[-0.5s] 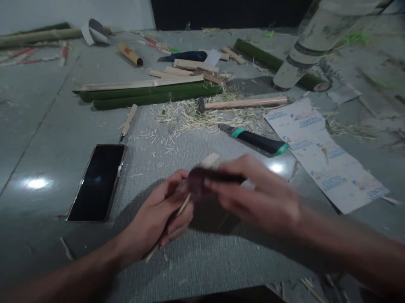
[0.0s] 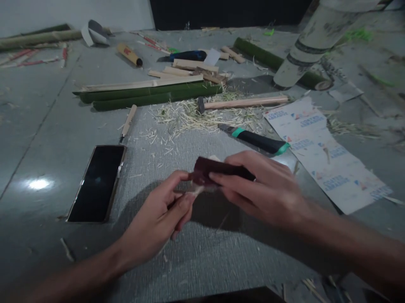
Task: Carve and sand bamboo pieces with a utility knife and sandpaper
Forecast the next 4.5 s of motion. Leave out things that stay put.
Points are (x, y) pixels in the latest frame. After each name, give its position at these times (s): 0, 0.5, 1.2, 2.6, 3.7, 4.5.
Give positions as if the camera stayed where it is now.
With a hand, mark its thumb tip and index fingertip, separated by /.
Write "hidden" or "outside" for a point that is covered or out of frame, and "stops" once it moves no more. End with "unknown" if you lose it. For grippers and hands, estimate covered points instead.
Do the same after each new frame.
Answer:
pale carved bamboo piece: (192, 196) (196, 192) (201, 191) (197, 185) stops
maroon sandpaper: (218, 172) (229, 149) (255, 129) (238, 145) (242, 159) (243, 159)
left hand: (197, 191)/(200, 186) (199, 196)/(201, 195) (192, 204)/(204, 185) (188, 196)/(198, 184) (186, 189)/(190, 187) (188, 192)/(191, 191)
right hand: (227, 178)/(217, 177) (230, 163)/(222, 164) (251, 147)/(242, 151) (242, 152)/(244, 164) (239, 143)/(232, 158) (240, 144)/(230, 160)

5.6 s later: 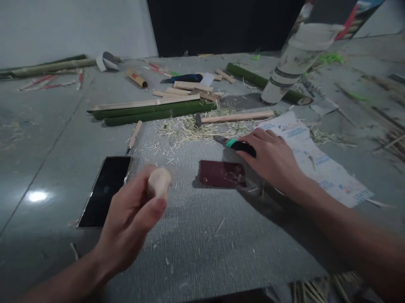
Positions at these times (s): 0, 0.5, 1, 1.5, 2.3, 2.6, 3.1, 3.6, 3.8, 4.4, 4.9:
pale carved bamboo piece: (159, 184) (173, 185) (171, 187) (176, 202) (173, 203) (167, 217) (172, 204) (168, 210) (172, 210) (170, 231) (165, 226)
black and teal utility knife: (242, 146) (238, 151) (248, 140) (217, 205) (216, 211) (219, 208) (219, 211) (224, 205) (218, 217) (220, 201) (212, 218)
left hand: (164, 190)/(168, 193) (181, 188)/(174, 207) (181, 188)/(176, 204) (200, 230)/(174, 226) (204, 216)/(167, 227) (200, 210)/(164, 234) (209, 224)/(161, 227) (210, 230)/(168, 232) (217, 249)/(184, 237) (206, 234)/(174, 255) (209, 245)/(177, 245)
right hand: (240, 149)/(239, 144) (232, 158)/(232, 146) (244, 141)/(240, 142) (211, 221)/(203, 196) (211, 220)/(205, 195) (214, 218)/(206, 191) (215, 223)/(205, 195) (221, 217)/(209, 191) (214, 232)/(204, 200) (216, 214)/(205, 189) (211, 232)/(199, 202)

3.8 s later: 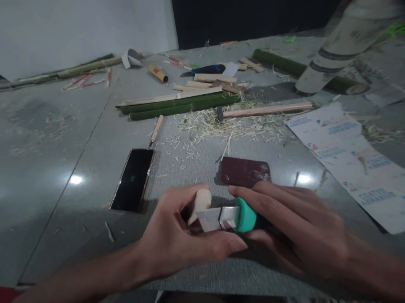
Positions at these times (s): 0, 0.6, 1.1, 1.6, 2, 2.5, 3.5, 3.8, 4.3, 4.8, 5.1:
pale carved bamboo piece: (200, 205) (199, 224) (194, 220) (198, 222) (200, 223) (203, 214) (198, 212) (198, 204) (196, 210) stops
black and teal utility knife: (251, 217) (253, 200) (245, 218) (251, 213) (259, 175) (241, 197) (241, 205) (251, 193) (241, 208) (239, 206) (242, 192)
left hand: (250, 251)/(214, 233) (239, 233)/(201, 248) (247, 246)/(205, 239) unknown
right hand: (246, 233)/(233, 197) (248, 214)/(235, 187) (244, 232)/(227, 199) (246, 224)/(232, 194) (251, 181)/(238, 166) (239, 205)/(229, 187) (239, 214)/(231, 195) (245, 203)/(238, 184) (239, 219)/(230, 199) (238, 212)/(231, 195) (241, 202)/(235, 185)

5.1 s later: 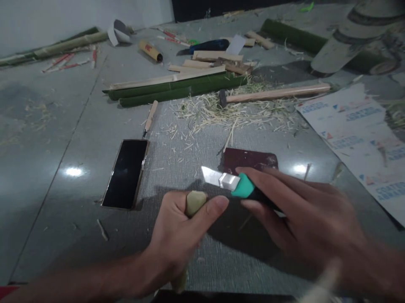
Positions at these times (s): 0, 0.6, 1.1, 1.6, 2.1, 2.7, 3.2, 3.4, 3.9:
pale carved bamboo piece: (193, 209) (193, 212) (192, 211) (187, 240) (190, 242) (194, 241) (198, 220) (202, 224) (195, 230)
black and teal utility knife: (250, 189) (245, 208) (245, 205) (253, 183) (252, 184) (245, 199) (248, 208) (253, 208) (258, 186)
left hand: (227, 199)/(199, 235) (240, 222)/(208, 231) (235, 210)/(206, 236) (227, 202)/(198, 227) (216, 201)/(219, 217) (230, 207)/(221, 222) (237, 213)/(215, 235) (235, 215)/(215, 244) (225, 196)/(211, 226)
right hand: (248, 202)/(242, 181) (244, 216)/(231, 197) (244, 212)/(237, 195) (249, 189)/(241, 178) (250, 190)/(240, 179) (246, 207)/(232, 192) (249, 218)/(235, 204) (253, 220)/(237, 196) (254, 193)/(241, 182)

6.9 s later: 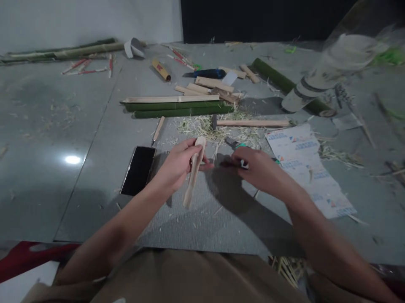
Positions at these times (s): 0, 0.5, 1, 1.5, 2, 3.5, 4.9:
pale carved bamboo piece: (194, 172) (195, 181) (190, 184) (192, 178) (194, 183) (192, 192) (189, 193)
maroon sandpaper: (235, 162) (247, 155) (247, 159) (238, 167) (232, 171) (202, 184) (201, 185)
left hand: (201, 146)/(207, 146) (200, 148)/(198, 148) (192, 151)/(190, 152) (192, 156)/(191, 157) (196, 161)/(195, 159) (197, 167)/(195, 162) (189, 163)/(194, 159)
right hand: (233, 166)/(234, 167) (243, 147)/(242, 145) (245, 148)/(233, 145) (236, 155)/(224, 156) (231, 165)/(220, 159) (208, 192)/(193, 188) (202, 191)/(194, 188)

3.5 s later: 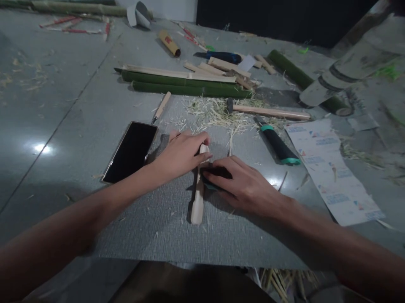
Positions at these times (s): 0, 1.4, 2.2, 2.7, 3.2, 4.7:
maroon sandpaper: (216, 175) (213, 177) (217, 186) (222, 184) (215, 207) (210, 212)
left hand: (209, 155)/(206, 149) (200, 149)/(205, 145) (219, 145)/(205, 158) (221, 141)/(209, 157) (223, 140)/(214, 157) (222, 144)/(207, 157)
right hand: (223, 186)/(205, 179) (215, 184)/(204, 180) (220, 185)/(203, 178) (218, 187)/(204, 181) (214, 199)/(202, 194) (218, 201)/(202, 196)

